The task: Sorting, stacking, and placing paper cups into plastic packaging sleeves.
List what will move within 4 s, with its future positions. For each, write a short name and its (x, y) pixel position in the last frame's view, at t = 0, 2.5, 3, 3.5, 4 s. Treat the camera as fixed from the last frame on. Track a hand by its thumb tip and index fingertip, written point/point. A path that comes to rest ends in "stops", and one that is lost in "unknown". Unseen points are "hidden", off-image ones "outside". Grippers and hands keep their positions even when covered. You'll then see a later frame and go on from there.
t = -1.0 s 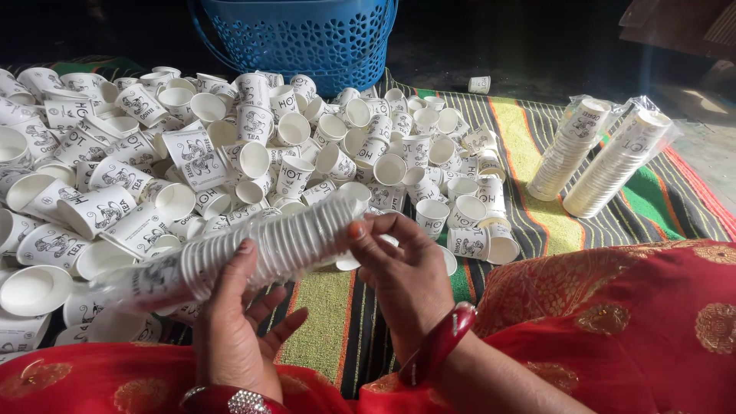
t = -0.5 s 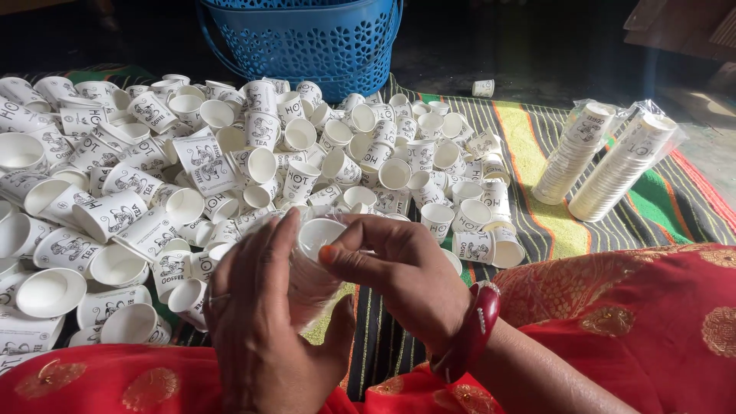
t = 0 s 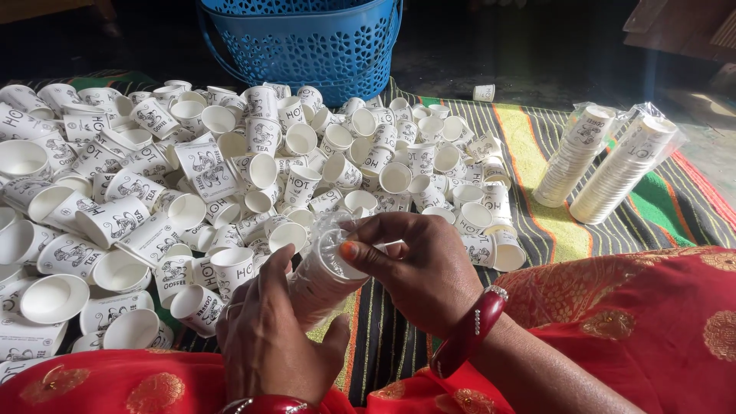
stack of paper cups in clear plastic sleeve: (322, 276) (346, 281) (344, 285) (342, 273) (353, 281)
right hand: (345, 247)/(351, 252) (397, 245)/(390, 239) (397, 247)/(413, 247) (382, 211)/(403, 204) (378, 219)/(425, 197)

